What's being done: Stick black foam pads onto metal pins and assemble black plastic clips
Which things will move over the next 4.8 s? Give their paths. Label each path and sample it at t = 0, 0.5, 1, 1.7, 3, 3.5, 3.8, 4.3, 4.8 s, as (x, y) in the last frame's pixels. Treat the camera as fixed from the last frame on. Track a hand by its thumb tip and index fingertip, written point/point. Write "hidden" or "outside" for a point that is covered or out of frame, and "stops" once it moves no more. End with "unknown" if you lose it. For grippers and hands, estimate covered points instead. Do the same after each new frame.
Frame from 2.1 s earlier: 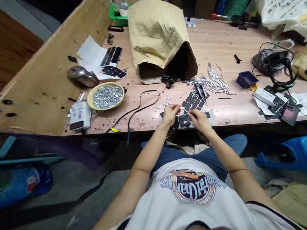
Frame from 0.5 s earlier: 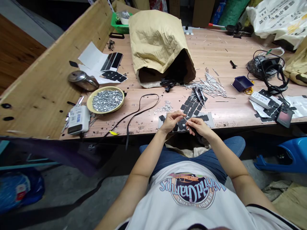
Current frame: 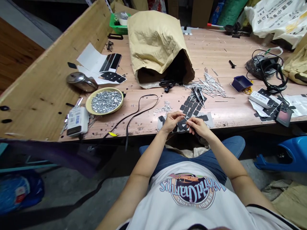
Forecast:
black plastic clip with metal pin: (187, 120) (201, 119) (203, 124) (203, 126) hidden hidden hidden hidden hidden
black plastic clip with metal pin: (200, 95) (200, 95) (200, 95) (200, 95) (201, 94) (200, 104) (197, 112) (196, 115) (186, 115)
left hand: (184, 117)/(183, 116) (178, 111)/(177, 111) (178, 111)/(179, 114) (190, 117)/(190, 118) (190, 132)/(191, 131) (162, 97)/(163, 97) (159, 96)/(159, 94) (168, 100)/(167, 101) (181, 110)/(178, 107)
right hand: (186, 121)/(187, 125) (201, 119)/(199, 121) (204, 126)/(199, 125) (202, 127)/(198, 125) (204, 103)/(203, 105) (203, 106)/(195, 104) (196, 113)/(193, 112) (194, 116)/(192, 118) (186, 116)/(186, 118)

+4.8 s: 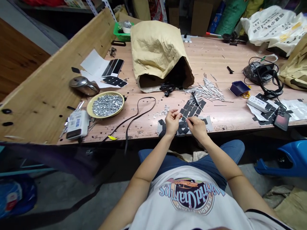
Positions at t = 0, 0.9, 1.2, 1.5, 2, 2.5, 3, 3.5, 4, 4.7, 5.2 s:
black plastic clip with metal pin: (185, 118) (186, 120) (186, 120) (187, 122) (188, 126) (199, 132) (205, 128) (208, 128) (186, 146) hidden hidden
black plastic clip with metal pin: (195, 98) (195, 98) (195, 98) (195, 98) (195, 98) (195, 98) (195, 98) (195, 98) (195, 98) (202, 94) (193, 111)
left hand: (181, 113)/(178, 111) (183, 115)/(178, 111) (185, 117)/(181, 111) (186, 119)/(182, 112) (185, 119)/(183, 112) (186, 121)/(182, 114) (180, 117)/(178, 113) (181, 118)/(179, 114) (177, 119)/(176, 115) (167, 109)/(169, 109) (172, 105)/(172, 106)
right hand: (186, 119)/(185, 122) (186, 120)/(186, 126) (185, 121)/(189, 125) (186, 122)/(188, 128) (188, 131)/(185, 124) (202, 133)/(199, 129) (202, 130)/(199, 127) (204, 130)/(201, 127) (189, 145)/(185, 141) (201, 104)/(202, 107) (193, 114)/(188, 111)

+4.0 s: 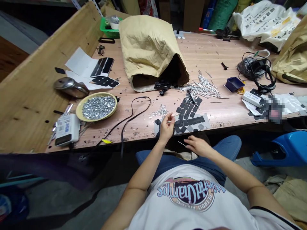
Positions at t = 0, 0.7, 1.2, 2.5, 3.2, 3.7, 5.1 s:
black plastic clip with metal pin: (190, 96) (197, 91) (189, 109) (182, 121) (182, 122) (183, 122) (201, 122)
left hand: (174, 117)/(172, 113) (163, 107)/(164, 107) (168, 103)/(168, 105) (177, 118)/(172, 109) (179, 120)/(173, 109) (180, 122)/(175, 110) (178, 118)/(174, 111)
right hand: (187, 143)/(183, 139) (198, 101)/(199, 104) (189, 112)/(184, 109) (181, 122)/(182, 125) (180, 123)/(184, 126) (180, 121)/(183, 128) (199, 124)/(196, 123)

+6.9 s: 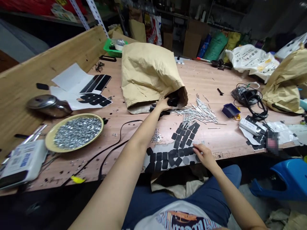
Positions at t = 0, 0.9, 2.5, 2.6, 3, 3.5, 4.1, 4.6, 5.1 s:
bunch of black plastic clips: (173, 101) (172, 132) (156, 139) (161, 139) (149, 138) (165, 137) (176, 141) (168, 143) (176, 157)
thin metal pin: hidden hidden hidden hidden hidden hidden hidden (211, 124) (191, 154)
left hand: (171, 109)/(170, 100) (172, 125)/(175, 126) (168, 141)/(164, 137) (168, 143)/(164, 140) (161, 139)/(158, 137) (174, 140)/(170, 137) (179, 149)/(175, 137) (178, 149)/(171, 140) (178, 153)/(174, 146)
right hand: (194, 150)/(189, 147) (182, 127)/(176, 128) (169, 135)/(161, 131) (171, 126)/(166, 124) (170, 130)/(167, 129) (174, 144)/(172, 131) (170, 147)/(177, 128) (204, 121)/(204, 127) (198, 155)/(200, 152)

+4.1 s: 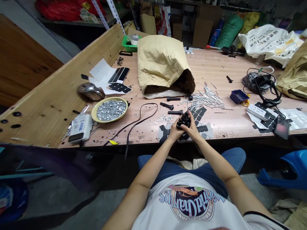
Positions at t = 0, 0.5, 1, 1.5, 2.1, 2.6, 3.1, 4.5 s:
bunch of black plastic clips: (184, 121) (177, 123) (184, 133) (184, 134) hidden hidden (182, 132) (182, 130)
thin metal pin: hidden (217, 109) (196, 121) (190, 129) hidden hidden hidden hidden
thin metal pin: hidden hidden hidden hidden hidden (202, 104) (196, 127) hidden
left hand: (187, 128)/(184, 118) (186, 127)/(181, 121) (186, 130)/(183, 124) (187, 131)/(184, 125) unknown
right hand: (180, 124)/(185, 110) (211, 106)/(211, 112) (202, 123)/(203, 119) (193, 135)/(185, 134) (200, 110)/(198, 112) (204, 106)/(201, 107) (204, 129)/(203, 130) (204, 109)/(202, 110)

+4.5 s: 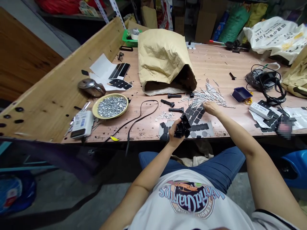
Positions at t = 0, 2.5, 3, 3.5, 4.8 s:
thin metal pin: (203, 104) (185, 132) (184, 129) hidden hidden
right hand: (206, 107)/(203, 108) (187, 138)/(182, 137) (186, 134)/(181, 134) (188, 124)/(187, 119) (194, 135)/(192, 141)

